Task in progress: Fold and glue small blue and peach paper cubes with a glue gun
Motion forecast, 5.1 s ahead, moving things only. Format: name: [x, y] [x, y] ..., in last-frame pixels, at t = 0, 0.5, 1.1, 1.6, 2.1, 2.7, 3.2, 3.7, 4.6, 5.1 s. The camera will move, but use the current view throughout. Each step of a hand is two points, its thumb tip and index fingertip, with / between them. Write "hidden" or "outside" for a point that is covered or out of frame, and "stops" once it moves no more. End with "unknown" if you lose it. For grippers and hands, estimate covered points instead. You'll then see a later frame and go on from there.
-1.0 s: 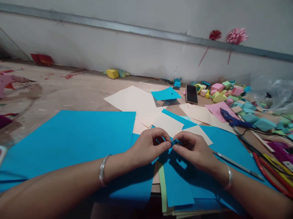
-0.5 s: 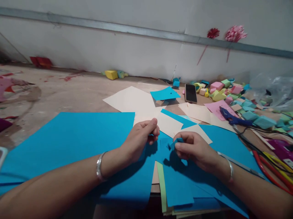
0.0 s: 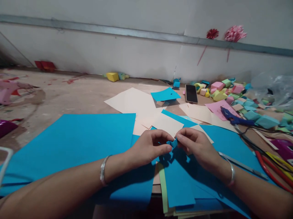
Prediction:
small folded blue paper piece: [174, 143] [169, 142] [170, 145] [170, 139] [181, 112] [174, 105] stops
gray pen: [243, 166] [243, 166] [243, 166] [243, 166] [243, 166] [243, 166] [239, 142] [235, 140] [240, 143] [240, 143]
small peach paper square: [200, 133] [200, 133] [200, 133] [200, 133] [200, 133] [200, 133] [200, 133] [200, 133] [199, 141] [194, 145]
left hand: [174, 149]/[173, 142] [172, 143]/[170, 140] [170, 144]/[169, 141] [171, 141]/[169, 139] [157, 120]/[159, 120] [169, 137]/[169, 144] [173, 162]/[173, 162] [171, 157]/[175, 160] [171, 152]/[173, 155] [171, 150]/[173, 155]
right hand: [176, 136]/[176, 142] [173, 142]/[171, 144] [174, 143]/[171, 146] [174, 144]/[169, 134] [180, 116]/[179, 115] [210, 130]/[206, 127] [236, 147]/[236, 148] [235, 143]/[236, 145] [208, 157]/[206, 153] [207, 154]/[197, 149]

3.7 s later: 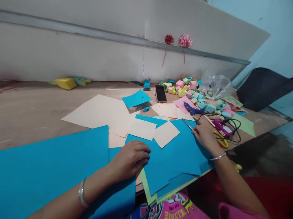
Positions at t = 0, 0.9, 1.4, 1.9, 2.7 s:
small peach paper square: [166, 134] [168, 139] [165, 144] [177, 134] [146, 152]
left hand: [148, 160]/[152, 160] [147, 155]/[150, 157] [147, 154]/[150, 157] [142, 144]/[146, 140] [135, 141]/[142, 137]
right hand: [194, 130]/[195, 132] [177, 148]/[175, 145] [175, 146]/[169, 144] [180, 134]/[178, 131] [162, 189]/[154, 187]

